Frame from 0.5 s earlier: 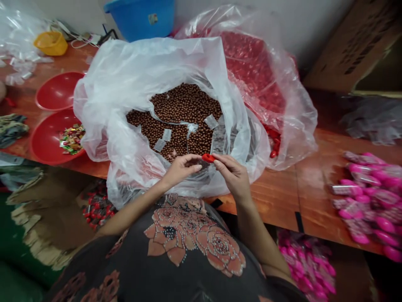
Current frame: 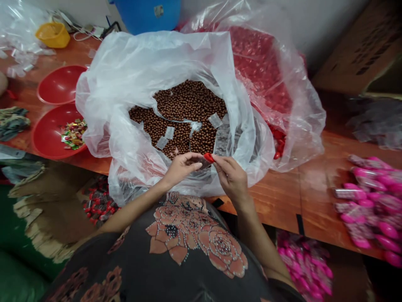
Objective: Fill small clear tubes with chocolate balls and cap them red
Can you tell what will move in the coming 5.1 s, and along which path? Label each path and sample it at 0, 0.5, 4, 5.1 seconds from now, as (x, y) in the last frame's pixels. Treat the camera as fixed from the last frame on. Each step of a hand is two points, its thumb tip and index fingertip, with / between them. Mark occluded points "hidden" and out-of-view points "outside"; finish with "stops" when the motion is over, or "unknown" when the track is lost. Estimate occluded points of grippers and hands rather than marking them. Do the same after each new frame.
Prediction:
small clear tube: (203, 163) (198, 172) hidden hidden
red cap: (209, 158) (200, 163) hidden hidden
small clear tube: (162, 143) (162, 143) (180, 144) (185, 143)
red cap: hidden hidden (304, 166) (234, 168)
left hand: (203, 165)/(204, 157) (199, 153)/(208, 159) (180, 150)/(181, 144) (185, 145)/(186, 142)
right hand: (214, 167)/(210, 155) (193, 177)/(199, 159) (290, 162)/(310, 162) (238, 167)/(234, 158)

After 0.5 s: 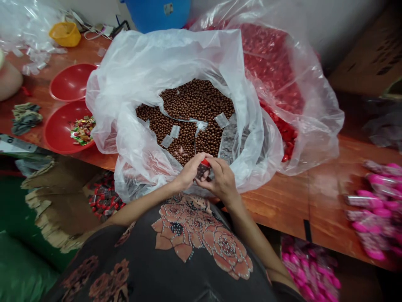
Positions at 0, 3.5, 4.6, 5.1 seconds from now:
small clear tube: (167, 141) (185, 143) (190, 142) (195, 148)
red cap: hidden (315, 170) (240, 169) (228, 164)
left hand: (204, 152)/(214, 158) (185, 149)/(186, 143) (190, 144)/(191, 141) (195, 153)/(195, 147)
right hand: (198, 177)/(204, 158) (300, 165)/(322, 166) (244, 168)/(240, 159) (232, 166)/(230, 156)

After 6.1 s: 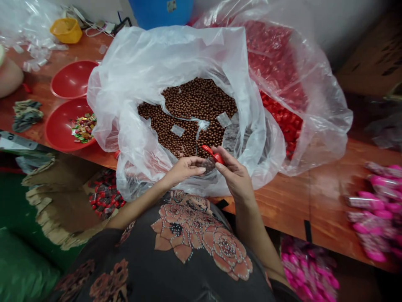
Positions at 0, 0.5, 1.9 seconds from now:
small clear tube: (207, 165) (205, 165) (199, 175)
red cap: (213, 154) (209, 158) (198, 163)
left hand: (207, 171)/(209, 163) (207, 171)/(209, 164) (195, 150)/(208, 162)
right hand: (216, 164)/(218, 147) (209, 170)/(214, 149) (196, 181)/(200, 161)

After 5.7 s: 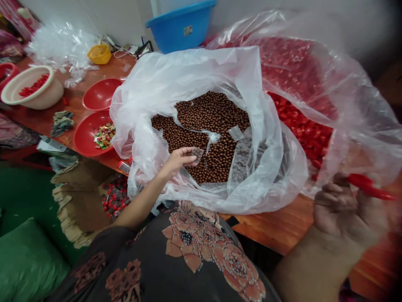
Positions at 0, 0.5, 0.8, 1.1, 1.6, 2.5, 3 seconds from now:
small clear tube: (196, 155) (205, 168) (209, 173) (208, 174) (204, 177) (198, 187) (193, 186)
red cap: (369, 187) (229, 158) (223, 155) (209, 163) (207, 167) (200, 174) (197, 176)
left hand: (197, 158)/(197, 150) (204, 171)/(207, 161) (208, 177)/(211, 167) (208, 178)/(212, 168) (207, 179)/(210, 171) (196, 161)/(209, 168) (196, 168)/(206, 164)
right hand: (358, 188)/(360, 176) (231, 167)/(232, 165) (225, 162)/(224, 157) (219, 166)/(212, 165) (207, 179)/(207, 168) (194, 190)/(200, 172) (192, 192)/(199, 166)

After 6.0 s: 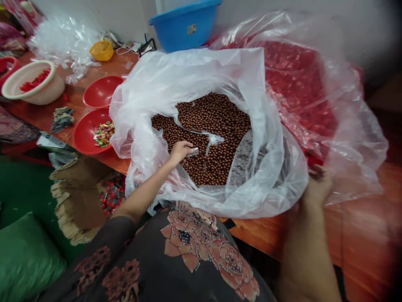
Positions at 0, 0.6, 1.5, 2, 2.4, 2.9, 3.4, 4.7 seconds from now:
small clear tube: (193, 152) (197, 154) (207, 166) (207, 167) (207, 173) (204, 180) (201, 182) (196, 179)
red cap: (313, 161) (367, 186) (228, 158) (220, 164) (216, 169) (206, 169) (203, 172) (201, 171)
left hand: (197, 150)/(194, 147) (197, 156)/(198, 150) (206, 171)/(209, 161) (206, 173)/(209, 163) (207, 176)/(209, 167) (199, 158)/(209, 165) (198, 162)/(206, 164) (195, 162)/(203, 172)
right hand: (302, 168)/(310, 165) (339, 198)/(363, 196) (227, 168)/(224, 161) (225, 171)/(223, 159) (211, 181)/(215, 165) (198, 184)/(204, 165) (196, 186)/(200, 168) (204, 167)/(203, 163)

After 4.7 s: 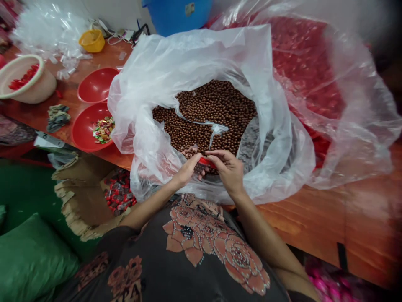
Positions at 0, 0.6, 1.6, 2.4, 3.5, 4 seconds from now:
left hand: (201, 152)/(209, 162) (196, 146)/(211, 156) (203, 160)/(213, 160) (169, 132)/(177, 132) (186, 166)/(194, 153) (163, 144)/(174, 138)
right hand: (211, 156)/(208, 153) (207, 171)/(213, 153) (197, 183)/(201, 162) (202, 168)/(195, 159) (276, 153)/(277, 137) (256, 138)/(259, 122)

